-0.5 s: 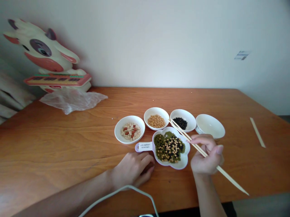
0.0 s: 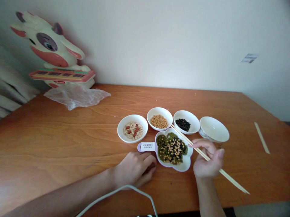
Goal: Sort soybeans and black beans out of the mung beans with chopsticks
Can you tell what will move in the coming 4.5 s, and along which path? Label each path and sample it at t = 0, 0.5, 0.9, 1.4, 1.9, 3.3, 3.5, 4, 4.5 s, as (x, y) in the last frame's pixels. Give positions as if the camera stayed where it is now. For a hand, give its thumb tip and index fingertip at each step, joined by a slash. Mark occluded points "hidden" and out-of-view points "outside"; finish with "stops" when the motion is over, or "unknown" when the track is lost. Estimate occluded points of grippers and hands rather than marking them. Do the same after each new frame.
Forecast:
pair of wooden chopsticks: (208, 159) (202, 165) (199, 163) (207, 163) (202, 146) (200, 153) stops
left hand: (152, 169)/(154, 168) (152, 168)/(154, 167) (152, 168)/(154, 168) (152, 169)/(154, 168) (152, 168)/(155, 168) (152, 169)/(161, 160) (152, 169)/(160, 163) (151, 164)/(160, 158) (151, 156)/(157, 145)
right hand: (225, 153)/(194, 150) (215, 159)/(185, 159) (209, 156)/(183, 157) (226, 158)/(190, 154) (214, 140)/(186, 139) (209, 144)/(185, 151) (208, 144)/(184, 151) (210, 144)/(185, 151) (212, 145)/(185, 152)

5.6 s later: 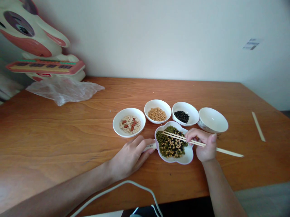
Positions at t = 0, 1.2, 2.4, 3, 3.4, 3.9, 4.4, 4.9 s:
pair of wooden chopsticks: (203, 145) (212, 143) (224, 148) (229, 122) (231, 137) (211, 135) (208, 131) (214, 139)
left hand: (151, 150)/(155, 143) (148, 151)/(154, 144) stops
right hand: (215, 136)/(188, 144) (236, 137)/(196, 136) (249, 141)/(203, 142) (221, 104)/(198, 128) (231, 116)/(201, 136) (207, 119)/(189, 135) (207, 117)/(188, 131) (208, 121)/(190, 139)

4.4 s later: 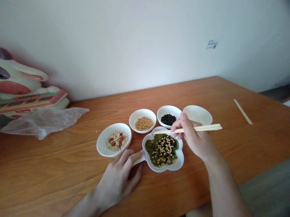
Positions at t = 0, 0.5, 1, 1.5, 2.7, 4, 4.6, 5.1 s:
pair of wooden chopsticks: (188, 130) (193, 136) (187, 143) (185, 142) (183, 138) (181, 136) (179, 135) (178, 135)
right hand: (182, 116)/(172, 134) (182, 120)/(174, 142) (172, 126)/(168, 147) (172, 127)/(168, 151) (179, 119)/(168, 148) (181, 116)/(169, 144) (174, 117)/(168, 144) (176, 116)/(167, 143)

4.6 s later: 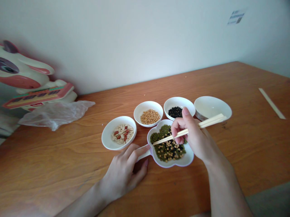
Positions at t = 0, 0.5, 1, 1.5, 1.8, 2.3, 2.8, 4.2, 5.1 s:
pair of wooden chopsticks: (190, 130) (190, 130) (195, 135) (192, 135) (192, 134) (191, 133) (215, 134) (206, 139) (213, 140)
right hand: (184, 109)/(176, 139) (188, 108)/(176, 138) (182, 117)/(179, 145) (182, 116)/(176, 144) (189, 113)/(176, 143) (182, 114)/(174, 142) (216, 107)/(187, 139) (206, 119)/(184, 144) (213, 117)/(186, 142)

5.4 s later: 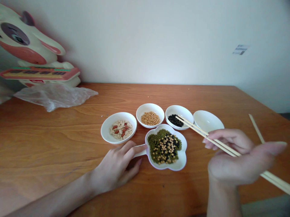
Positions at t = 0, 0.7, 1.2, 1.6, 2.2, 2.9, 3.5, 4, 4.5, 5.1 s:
pair of wooden chopsticks: (233, 153) (210, 150) (207, 150) (203, 149) (204, 149) (204, 150) (211, 153) (221, 154) (232, 157) (206, 149)
right hand: (277, 141)/(210, 139) (219, 131)/(186, 150) (208, 132)/(183, 151) (200, 131)/(182, 150) (204, 132)/(183, 151) (200, 131)/(182, 151) (210, 133)/(184, 150) (257, 141)/(193, 139) (258, 140)/(197, 146) (204, 132)/(185, 150)

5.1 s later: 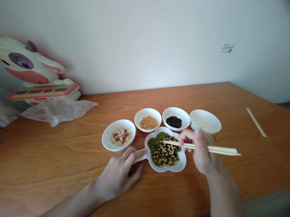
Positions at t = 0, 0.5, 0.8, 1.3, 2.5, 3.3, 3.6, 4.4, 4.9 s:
pair of wooden chopsticks: (201, 148) (201, 147) (199, 147) (206, 149) (198, 146) (196, 148) (196, 148) (198, 148) (207, 151)
right hand: (196, 131)/(183, 150) (198, 131)/(182, 151) (194, 130)/(181, 150) (203, 130)/(183, 151) (192, 129)/(180, 149) (188, 131)/(179, 151) (187, 132)/(178, 150) (193, 131)/(180, 151) (204, 132)/(184, 152)

